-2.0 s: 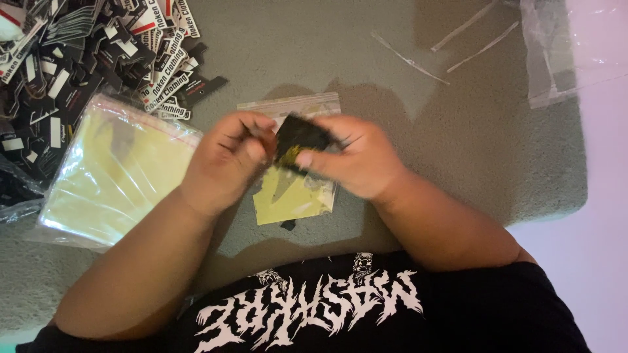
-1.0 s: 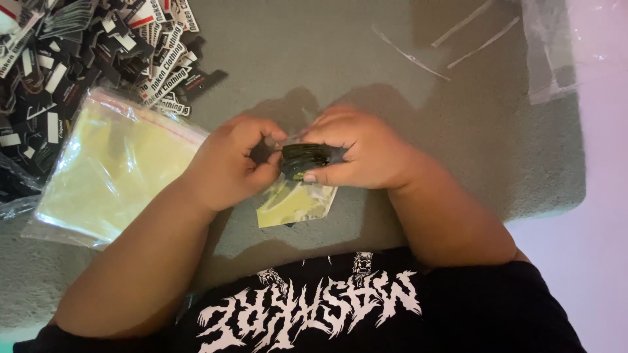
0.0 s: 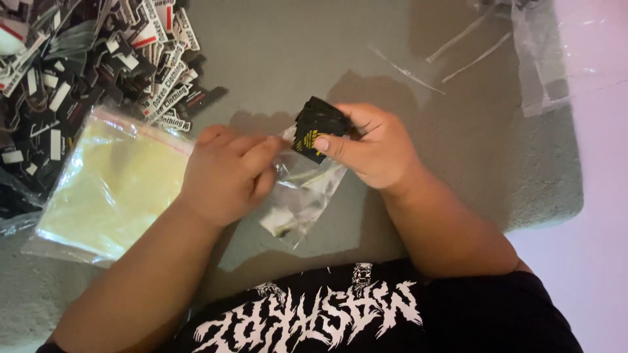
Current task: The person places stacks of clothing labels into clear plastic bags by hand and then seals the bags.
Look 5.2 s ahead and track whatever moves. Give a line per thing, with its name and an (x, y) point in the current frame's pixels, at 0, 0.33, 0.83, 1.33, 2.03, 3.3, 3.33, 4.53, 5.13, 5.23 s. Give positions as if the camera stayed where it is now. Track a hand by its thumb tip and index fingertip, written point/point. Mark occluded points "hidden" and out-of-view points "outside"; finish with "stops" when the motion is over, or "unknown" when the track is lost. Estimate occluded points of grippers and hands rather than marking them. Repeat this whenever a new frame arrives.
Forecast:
stack of black labels with yellow logo: (320, 128) (316, 126) (308, 142) (309, 163) (345, 138) (319, 157) (318, 157) (314, 164) (322, 138) (333, 120)
clear plastic bag: (299, 186) (294, 176) (290, 175) (294, 184) (290, 173) (289, 197) (292, 197) (291, 195) (274, 156) (280, 124)
left hand: (274, 160)/(281, 143) (275, 157)/(279, 158) (285, 161)/(278, 162) (279, 158)/(273, 161) (269, 149)/(262, 146) (288, 181)/(291, 187) (287, 179)/(291, 187) (289, 179)/(289, 190) (251, 175)/(209, 116) (226, 167)/(161, 87)
right hand: (312, 145)/(316, 122) (307, 148)/(314, 120) (303, 156)/(303, 140) (304, 176)/(302, 153) (345, 158)/(335, 122) (317, 171)/(312, 147) (317, 170)/(311, 147) (315, 181)/(302, 156) (319, 159)/(321, 145) (328, 143)/(328, 119)

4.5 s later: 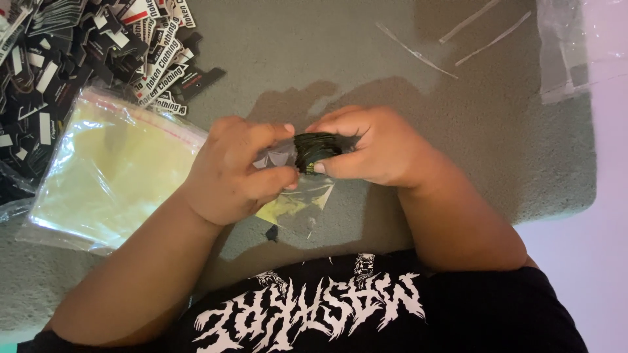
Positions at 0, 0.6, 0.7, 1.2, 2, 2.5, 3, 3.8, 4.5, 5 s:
stack of black labels with yellow logo: (317, 151) (326, 123) (339, 104) (325, 135) (316, 130) (297, 137) (282, 145) (283, 141) (291, 143) (286, 136)
clear plastic bag: (292, 184) (275, 142) (281, 107) (282, 119) (293, 127) (287, 138) (281, 137) (288, 129) (287, 131) (283, 126)
left hand: (291, 167)/(290, 179) (250, 162)/(203, 98) (223, 154)/(150, 65) (259, 140)/(173, 62) (270, 153)/(285, 120) (301, 165)/(302, 133) (292, 159)/(294, 122) (297, 156)/(284, 121) (299, 162)/(298, 120) (299, 145)/(293, 108)
right hand: (318, 170)/(305, 142) (322, 146)/(325, 131) (333, 130)/(333, 103) (323, 153)/(309, 126) (315, 151)/(305, 133) (307, 163)/(306, 103) (310, 151)/(306, 140) (301, 170)/(314, 143) (313, 155)/(316, 144) (311, 148)/(307, 117)

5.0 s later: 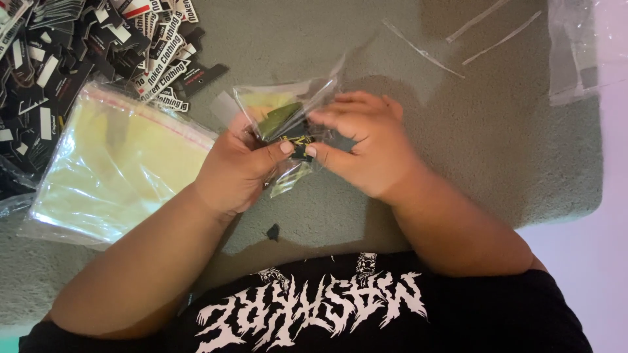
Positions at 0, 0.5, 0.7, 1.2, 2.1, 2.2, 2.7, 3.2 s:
stack of black labels with yellow logo: (289, 134) (291, 143) (287, 138) (293, 147) (312, 146) (313, 156) (297, 136) (299, 138)
clear plastic bag: (286, 125) (291, 134) (297, 128) (310, 130) (311, 103) (309, 113) (275, 82) (279, 82)
left hand: (302, 145)/(296, 107) (311, 168)/(300, 127) (300, 151)/(304, 118) (291, 161)/(303, 132) (271, 156)/(249, 83) (284, 182)/(290, 111) (281, 167)/(282, 110) (286, 166)/(283, 113)
right hand: (314, 148)/(311, 116) (305, 153)/(300, 139) (309, 166)/(307, 134) (338, 171)/(360, 153) (330, 142)/(320, 127) (324, 151)/(316, 139) (334, 133)/(336, 120) (330, 146)/(331, 116)

